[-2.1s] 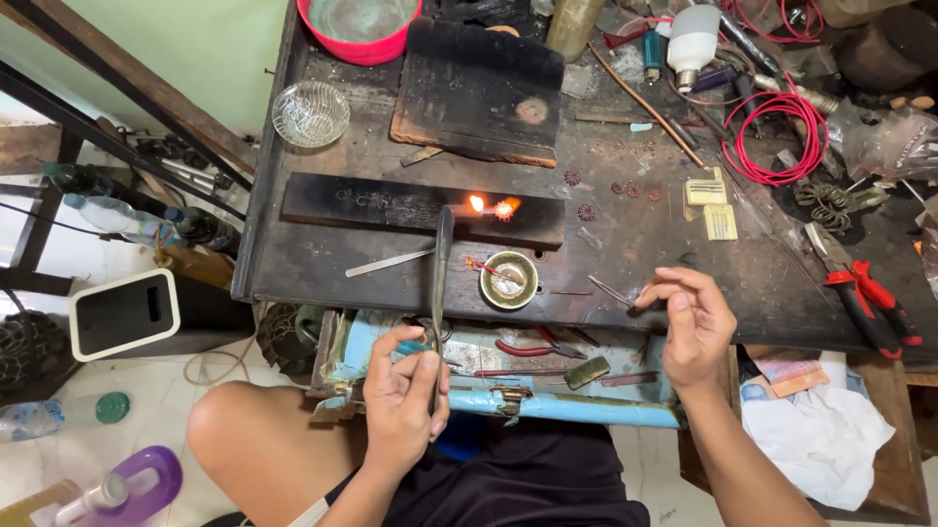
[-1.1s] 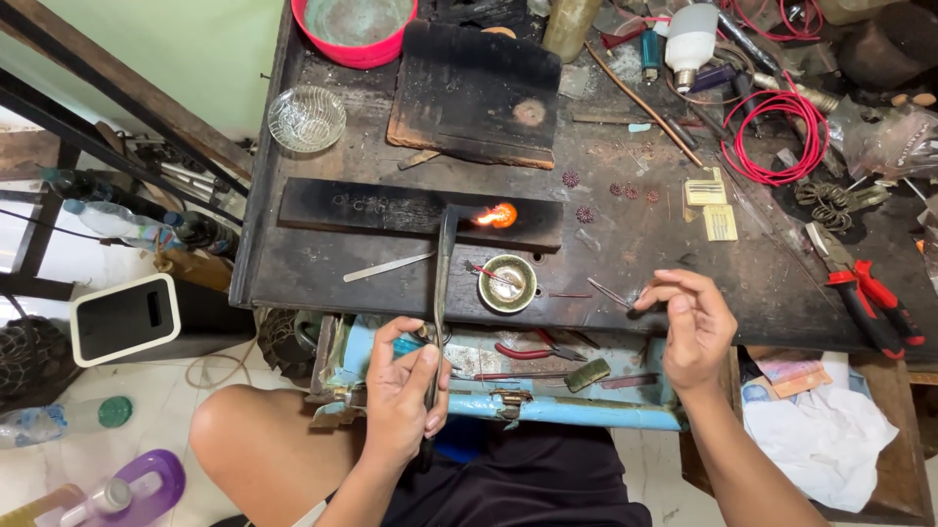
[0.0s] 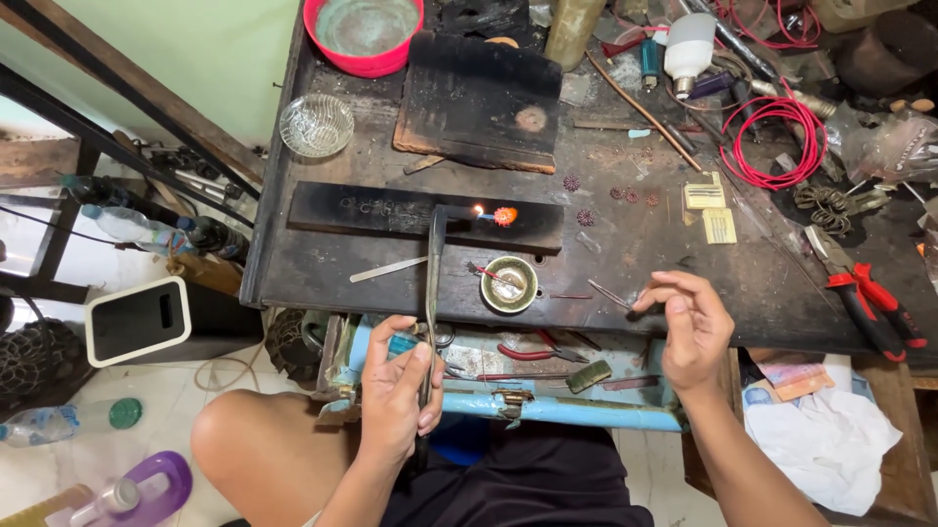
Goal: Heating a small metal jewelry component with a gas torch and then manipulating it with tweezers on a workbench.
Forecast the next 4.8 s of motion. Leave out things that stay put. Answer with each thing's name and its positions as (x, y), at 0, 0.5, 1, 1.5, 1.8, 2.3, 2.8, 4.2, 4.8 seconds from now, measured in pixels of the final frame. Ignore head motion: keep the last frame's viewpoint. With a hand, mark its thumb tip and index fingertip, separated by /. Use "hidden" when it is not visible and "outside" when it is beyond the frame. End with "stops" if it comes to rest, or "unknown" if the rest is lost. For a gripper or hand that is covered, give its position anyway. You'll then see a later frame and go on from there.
gas torch with black hose: (431, 315) (441, 309) (32, 294) (134, 139) (245, 147) hidden hidden hidden hidden
steel tweezers: (388, 269) (388, 269) (388, 269) (388, 269) (388, 269) (388, 269) (405, 263) (470, 226) (473, 227)
blue-lined tool drawer: (501, 373) (501, 373) (501, 373) (501, 373) (501, 373) (501, 373) (506, 378) (516, 391) (516, 391)
left hand: (424, 346)/(417, 324) (436, 336)/(429, 319) (66, 319)/(18, 301) (125, 194)/(133, 175) (228, 205)/(228, 188) (209, 229)/(212, 224) (376, 277)/(393, 267) (469, 229)/(467, 225) (468, 232)/(468, 229)
right hand: (675, 296)/(656, 278) (673, 296)/(655, 277) (671, 295)/(652, 278) (673, 299)/(654, 281) (678, 297)/(658, 279) (591, 347)/(586, 349) (507, 428)/(515, 398) (602, 269)/(596, 303) (601, 262)/(597, 300)

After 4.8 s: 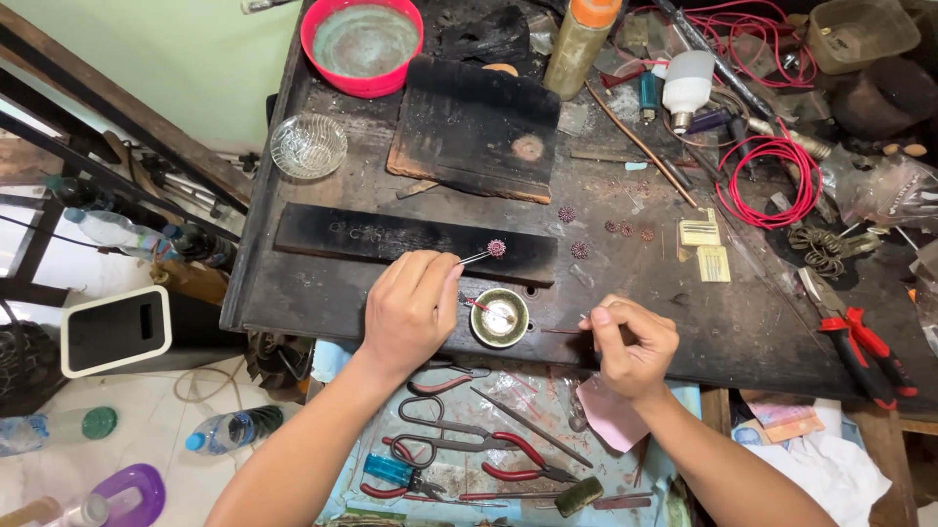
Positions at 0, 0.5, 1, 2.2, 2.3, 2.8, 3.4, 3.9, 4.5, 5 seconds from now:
steel tweezers: (463, 261) (463, 262) (464, 264) (484, 299) (483, 300) (482, 295) (482, 299) (480, 296) (479, 292) (479, 288)
round wire jewelry component: (495, 247) (494, 247) (502, 253) (536, 298) (535, 298) (532, 293) (524, 276) (520, 270) stops
left hand: (458, 265)/(458, 261) (459, 265)/(457, 261) (454, 265)/(459, 267) (472, 296)/(477, 301) (471, 296)/(476, 301) (468, 290)/(472, 296) (454, 322)/(475, 304) (451, 304)/(473, 296) (454, 293)/(469, 292) (455, 284)/(466, 287)
right hand: (594, 302)/(588, 339) (598, 303)/(587, 335) (609, 301)/(589, 327) (640, 316)/(609, 306) (640, 315)/(609, 305) (640, 314)/(608, 305) (643, 315)/(609, 306) (643, 316)/(606, 305) stops

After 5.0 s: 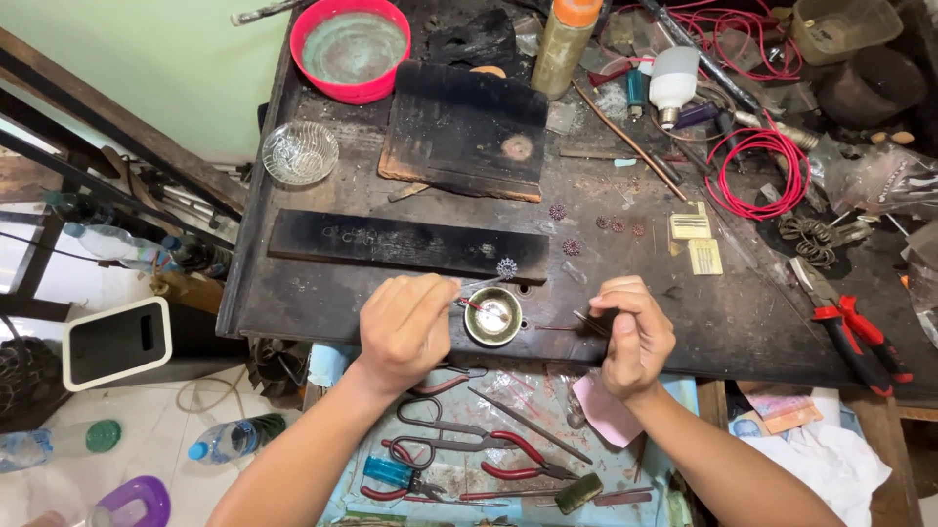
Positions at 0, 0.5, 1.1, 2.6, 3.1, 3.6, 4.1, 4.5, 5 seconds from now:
left hand: (445, 287)/(456, 289) (441, 305)/(464, 290) (437, 289)/(465, 274) (429, 279)/(457, 275) (433, 286)/(460, 281) (441, 285)/(459, 285) (459, 293)/(470, 297) (459, 299)/(473, 300) (463, 300)/(474, 302)

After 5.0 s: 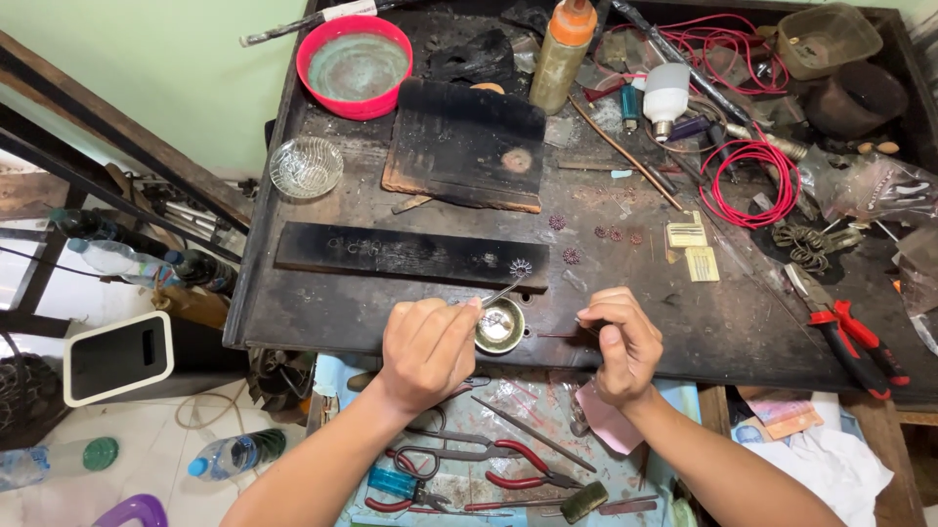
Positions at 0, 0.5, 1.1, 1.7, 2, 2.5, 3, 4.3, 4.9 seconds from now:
steel tweezers: (490, 300) (489, 302) (487, 303) (508, 320) (515, 325) (512, 324) (514, 323) (515, 326) (558, 305)
round wire jewelry component: (520, 268) (520, 269) (518, 271) (539, 292) (544, 299) (540, 300) (542, 298) (545, 304) (580, 289)
left hand: (468, 307)/(479, 309) (467, 307)/(481, 309) (464, 308)/(480, 309) (491, 324)/(500, 326) (496, 331)/(505, 330) (496, 332)/(504, 330) (497, 330)/(505, 329) (497, 332)/(504, 336) (550, 298)/(546, 305)
right hand: (611, 327)/(580, 317) (611, 326)/(580, 318) (611, 326)/(580, 316) (665, 276)/(644, 268) (664, 274)/(643, 265) (659, 276)/(638, 266) (657, 276)/(636, 268) (660, 277)/(636, 268) (704, 274)/(677, 261)

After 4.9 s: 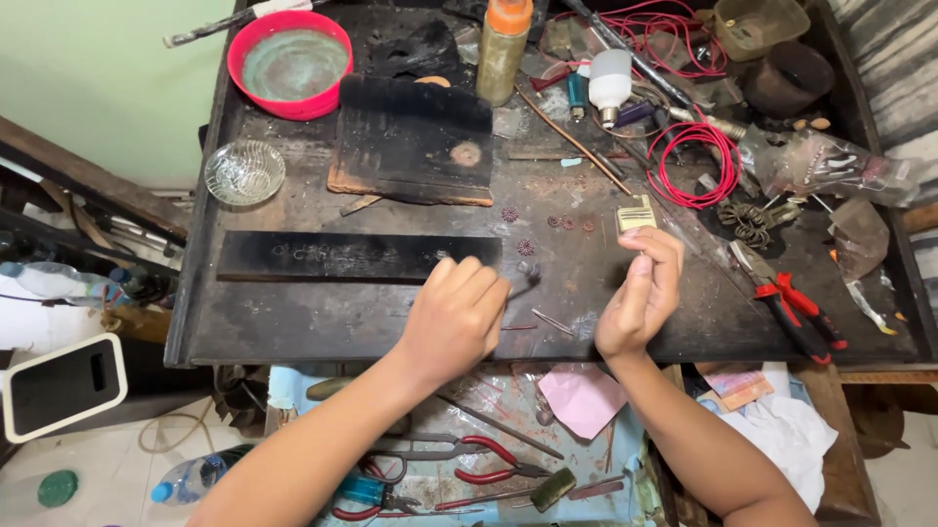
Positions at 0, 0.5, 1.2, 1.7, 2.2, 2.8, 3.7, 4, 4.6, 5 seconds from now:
steel tweezers: (511, 294) (543, 261) (398, 304) (359, 317) (351, 322) (348, 321) (365, 318) (362, 317) (336, 321) (336, 321)
round wire jewelry component: (532, 277) (558, 248) hidden hidden hidden hidden hidden (552, 255) stops
round wire jewelry component: (509, 214) (509, 214) (509, 214) hidden hidden (513, 208) (510, 275) (492, 375) (513, 385) (527, 373)
left hand: (503, 288)/(500, 296) (530, 257)/(526, 269) (397, 313)/(397, 309) (357, 329)/(356, 324) (351, 328)/(350, 322) (348, 327)/(348, 321) (361, 327)/(359, 320) (358, 326)/(356, 313) (390, 348)/(384, 333) (505, 389)/(496, 366)
right hand: (647, 254)/(623, 242) (653, 263)/(629, 248) (534, 229)/(521, 201) (523, 209)/(503, 202) (513, 199)/(504, 205) (516, 209)/(508, 189) (520, 291)/(503, 267) (495, 396)/(491, 361) (513, 408)/(529, 376) (526, 397)/(546, 362)

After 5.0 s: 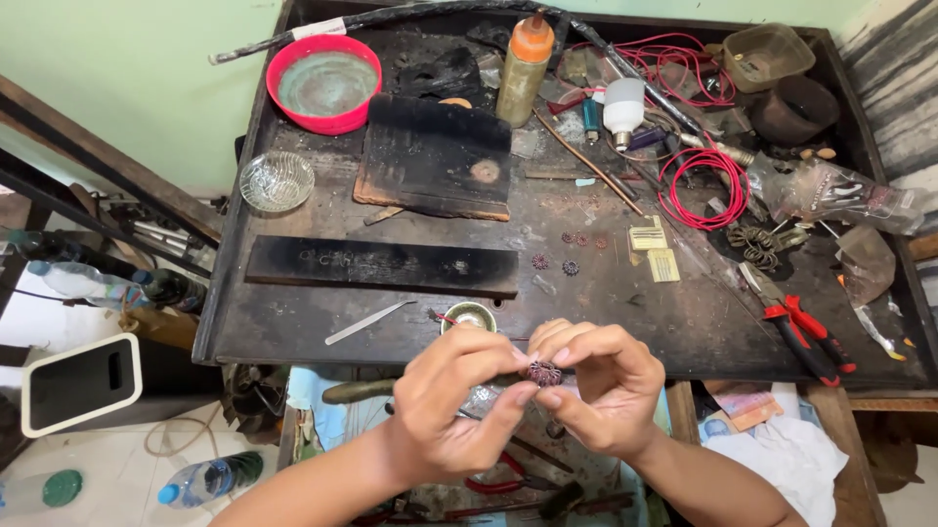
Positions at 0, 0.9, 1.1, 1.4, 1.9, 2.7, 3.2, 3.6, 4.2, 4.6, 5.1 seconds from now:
round wire jewelry component: (544, 373) (526, 378) (529, 383) (531, 383) (522, 374) (519, 370) (521, 371) (522, 370) (524, 367) stops
left hand: (525, 385)/(516, 363) (507, 388)/(502, 374) (507, 390)/(505, 376) (505, 387)/(509, 373) (504, 380)/(504, 362) (504, 376)/(521, 358) (503, 375)/(526, 351) (500, 375)/(505, 359) (502, 373)/(505, 362) (500, 372)/(502, 361) (508, 375)/(500, 356)
right hand: (542, 395)/(562, 364) (525, 401)/(544, 375) (525, 405)/(549, 383) (525, 402)/(553, 381) (516, 393)/(544, 377) (524, 389)/(543, 369) (525, 390)/(544, 367) (522, 388)/(540, 366) (527, 387)/(558, 370) (526, 382)/(558, 364) (533, 380)/(555, 356)

